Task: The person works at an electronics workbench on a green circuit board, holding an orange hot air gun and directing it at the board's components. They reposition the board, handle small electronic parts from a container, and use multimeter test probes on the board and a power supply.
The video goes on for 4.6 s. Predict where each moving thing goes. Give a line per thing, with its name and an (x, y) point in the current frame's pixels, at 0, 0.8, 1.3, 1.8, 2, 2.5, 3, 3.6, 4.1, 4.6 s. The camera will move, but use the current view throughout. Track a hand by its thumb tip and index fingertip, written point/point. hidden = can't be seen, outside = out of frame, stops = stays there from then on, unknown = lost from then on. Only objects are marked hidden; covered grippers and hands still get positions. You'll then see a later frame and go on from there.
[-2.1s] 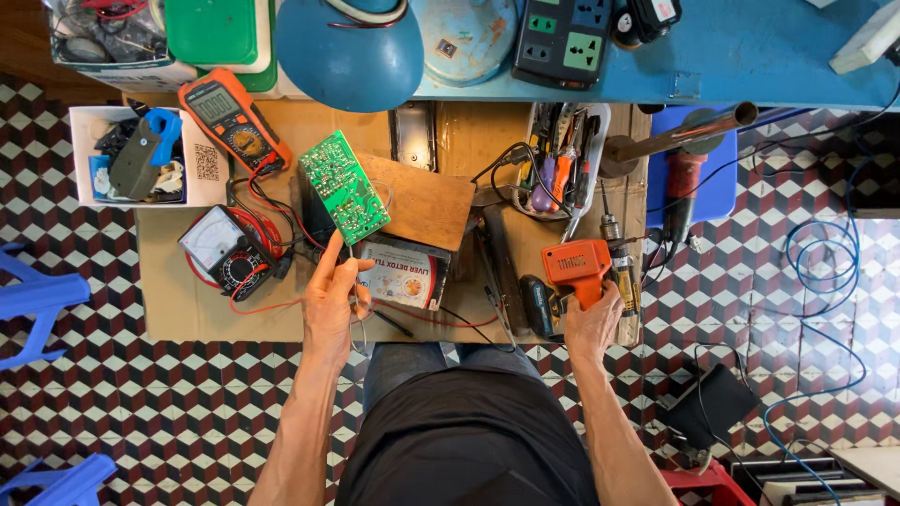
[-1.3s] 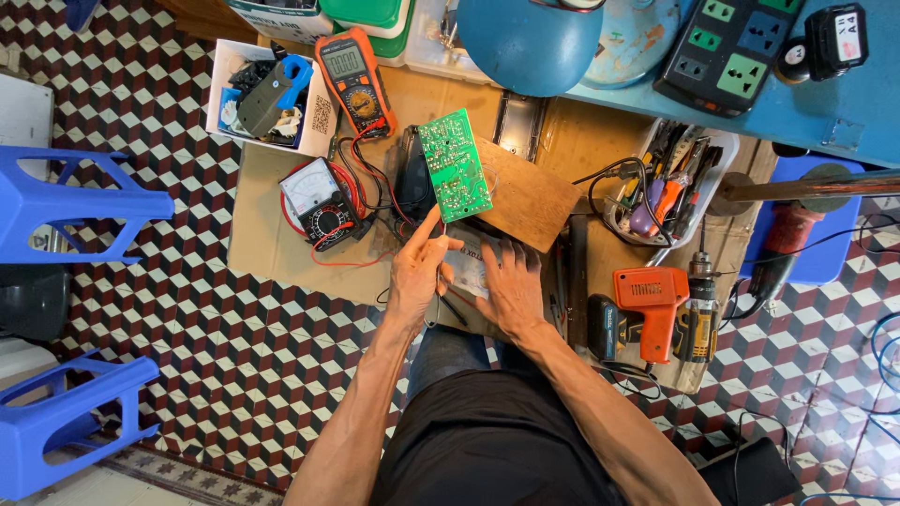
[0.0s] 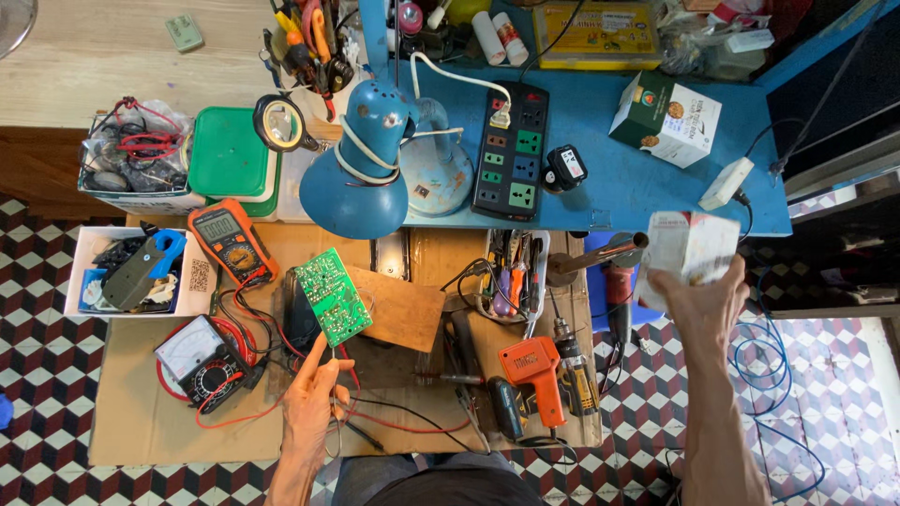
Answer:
white and red Liver Detox box cover: (692, 250) (673, 150) (498, 291) (474, 322) stops
open white box of soldering supplies: (651, 285) (622, 182) (633, 175) stops
small round flux tin: hidden hidden (649, 187) (649, 187) (647, 182) (656, 184) (422, 298) (367, 308) (367, 308) (397, 304)
looped silver solder wire: (336, 429) (374, 413) (380, 414) (384, 417) (383, 416) (379, 405) (379, 404) hidden hidden hidden
left hand: (331, 363)/(326, 336) (359, 348)/(346, 325) (361, 349)/(348, 326) (363, 350)/(347, 328) (363, 349)/(347, 325) (359, 345)/(345, 319) (357, 344)/(343, 320) (349, 338)/(337, 314) (346, 342)/(331, 317) (345, 341)/(330, 317)
right hand: (649, 278)/(736, 258) (639, 168)/(715, 131) (484, 321)/(528, 268) (661, 196)/(688, 172) (632, 204)/(654, 168) (645, 184)/(673, 168) (429, 308)/(434, 282) (424, 287)/(422, 275) (409, 295)/(422, 263) (388, 322)/(401, 272)

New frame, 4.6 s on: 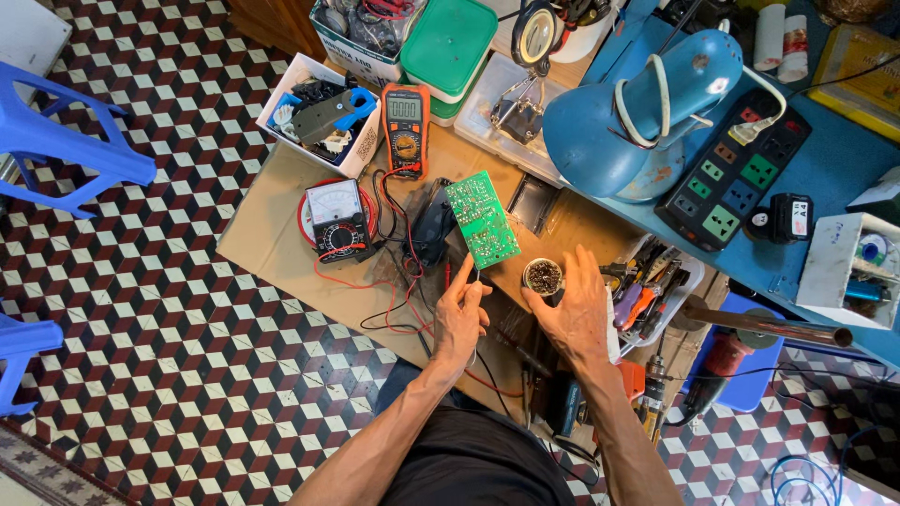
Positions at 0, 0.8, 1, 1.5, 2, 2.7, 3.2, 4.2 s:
orange soldering gun: (629, 381) (629, 381) (629, 381) (619, 394) (614, 394) (715, 500) (614, 370) (600, 371)
green circuit board: (481, 219) (490, 215) (485, 220) (495, 234) stops
left hand: (477, 285)/(471, 255) (476, 301)/(473, 276) (475, 303)/(471, 280) (479, 308)/(475, 284) (477, 307)/(474, 286) (478, 300)/(478, 285) (480, 297)/(483, 288) (480, 297)/(486, 294)
right hand: (525, 289)/(563, 250) (469, 241)/(514, 195) (470, 251)/(520, 203) (589, 417)/(642, 412) (593, 425)/(637, 416) (639, 492)/(667, 452) (568, 368)/(577, 358) (558, 369)/(569, 361)

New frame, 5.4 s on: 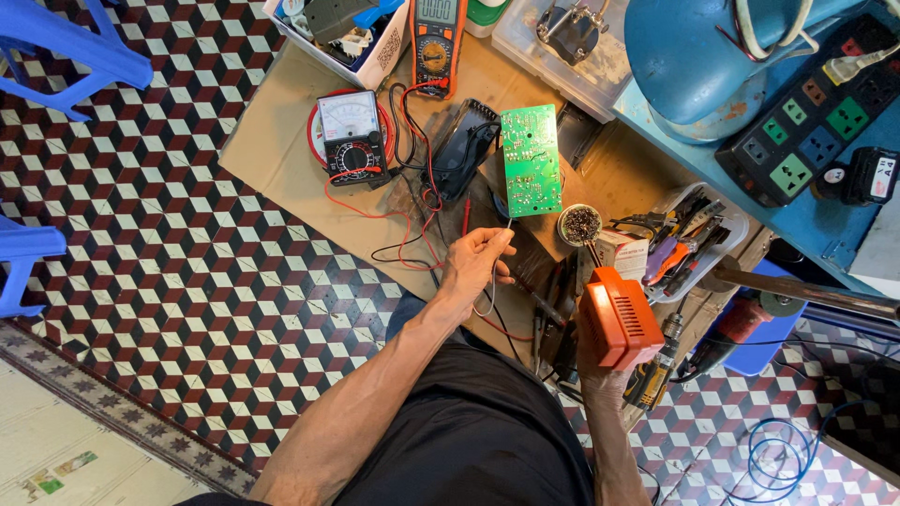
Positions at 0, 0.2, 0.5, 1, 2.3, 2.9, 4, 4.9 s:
orange soldering gun: (619, 319) (620, 319) (622, 318) (629, 326) (567, 288) (569, 288) (612, 323) (653, 380)
looped silver solder wire: (489, 290) (490, 290) (490, 289) (491, 290) (490, 288) (490, 288) (490, 221) (461, 308)
left hand: (505, 233)/(509, 239) (506, 234)/(511, 239) (507, 233)/(511, 237) (507, 232)/(512, 238) (505, 230)/(511, 234) (506, 229)/(512, 235) (489, 223)/(498, 226) (465, 263)/(466, 260)
right hand: (580, 310)/(598, 297) (581, 309)/(602, 295) (579, 308)/(603, 294) (585, 311)/(611, 299) (533, 290)/(548, 269) (533, 296)/(546, 273) (569, 311)/(588, 296) (636, 398)/(669, 405)

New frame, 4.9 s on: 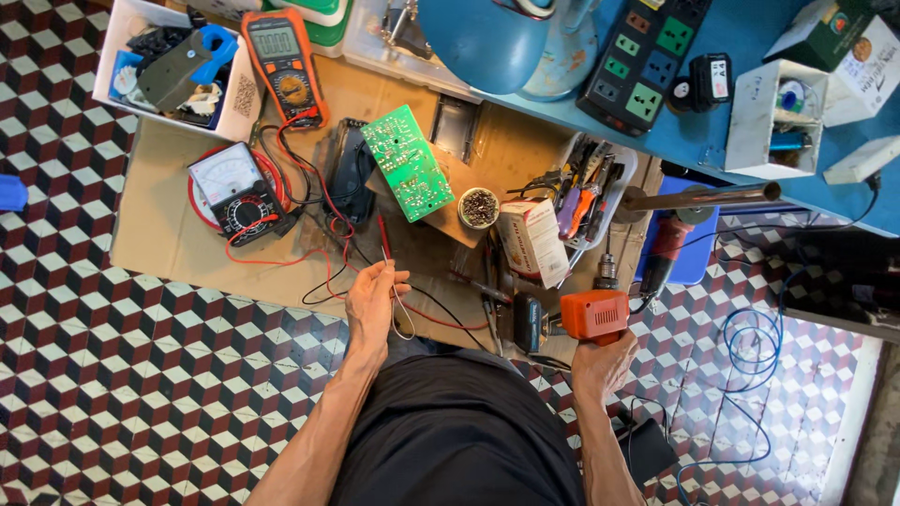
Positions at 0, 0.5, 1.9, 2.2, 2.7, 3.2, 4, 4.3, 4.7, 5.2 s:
orange soldering gun: (595, 315) (590, 307) (553, 290) (553, 290) (553, 290) (553, 290) (571, 288) (567, 284) (571, 285) (637, 287)
looped silver solder wire: (399, 312) (419, 314) (418, 224) (417, 221) (417, 220) (429, 244) (451, 269) (446, 266) stops
thin metal tweezers: (492, 326) (492, 326) (442, 231) (441, 227) (438, 223) (435, 226) (487, 315) stops
left hand: (388, 267)/(391, 265) (403, 274)/(403, 274) (410, 215)/(416, 210) (402, 210)/(410, 207) (401, 203)/(412, 204) (406, 214)/(419, 217) (424, 219)/(443, 235) (423, 217)/(441, 231) stops
right hand: (589, 336)/(618, 332) (575, 330)/(615, 323) (439, 240)/(428, 249) (440, 235)/(432, 241) (435, 233)/(425, 239) (427, 232)/(422, 250) (563, 309)/(606, 299) (550, 314)/(596, 291) (561, 309)/(600, 297) (572, 294)/(580, 273)

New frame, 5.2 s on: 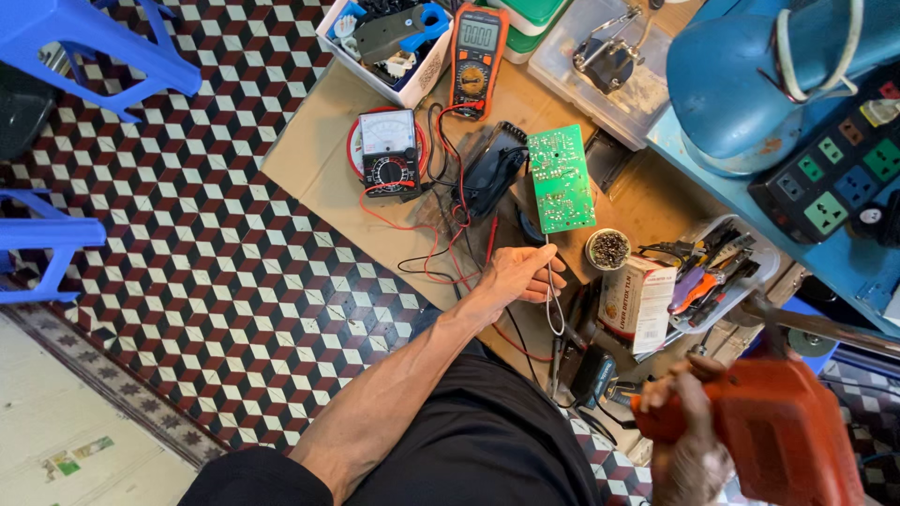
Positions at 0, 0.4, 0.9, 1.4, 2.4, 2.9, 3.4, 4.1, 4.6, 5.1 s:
orange soldering gun: (766, 422) (613, 303) (609, 294) (611, 293) (601, 289) (594, 300) (598, 290) (605, 293) stops
right hand: (676, 391)/(692, 374) (569, 308)/(590, 286) (565, 304)/(596, 281) (566, 306)/(595, 282) (562, 300)/(594, 272) (575, 314)/(580, 300) (565, 301)/(588, 271) (571, 309)/(595, 283) stops

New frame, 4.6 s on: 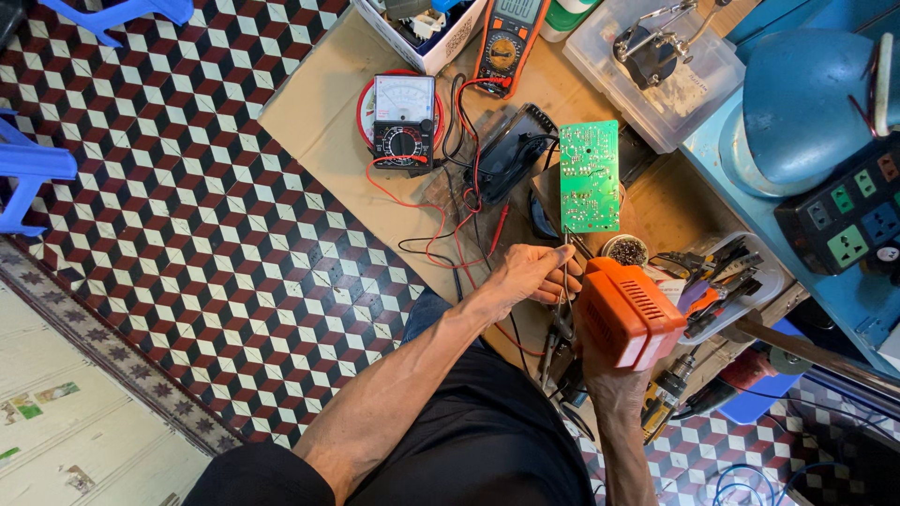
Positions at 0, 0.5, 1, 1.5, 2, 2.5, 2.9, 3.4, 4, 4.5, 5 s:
orange soldering gun: (629, 312) (629, 312) (633, 311) (626, 323) (667, 453) (678, 446) (726, 376) (710, 374) (704, 363) stops
green circuit board: (589, 177) (589, 177) (589, 177) (589, 177) (589, 177) (589, 177) (589, 177) (589, 177) (566, 215) (565, 190) (564, 191)
looped silver solder wire: (565, 299) (566, 300) (565, 297) (545, 303) (486, 308) (487, 300) stops
left hand: (567, 244)/(575, 270) (569, 245)/(576, 270) (568, 246)/(579, 271) (563, 247)/(575, 274) (511, 273)/(513, 268) (473, 298)/(464, 265) (482, 268)/(478, 232) (525, 197)/(541, 167) (535, 201)/(604, 189) (546, 199)/(551, 195) (557, 171)/(537, 206)
right hand: (576, 316)/(607, 294) (576, 316)/(608, 292) (577, 307)/(621, 276) (581, 315)/(602, 290) (635, 451)/(681, 463) (632, 440)/(668, 463) (680, 367)/(718, 394) (671, 389)/(698, 421) (508, 388)/(536, 400) (594, 264)/(605, 256) (604, 216)/(615, 208)

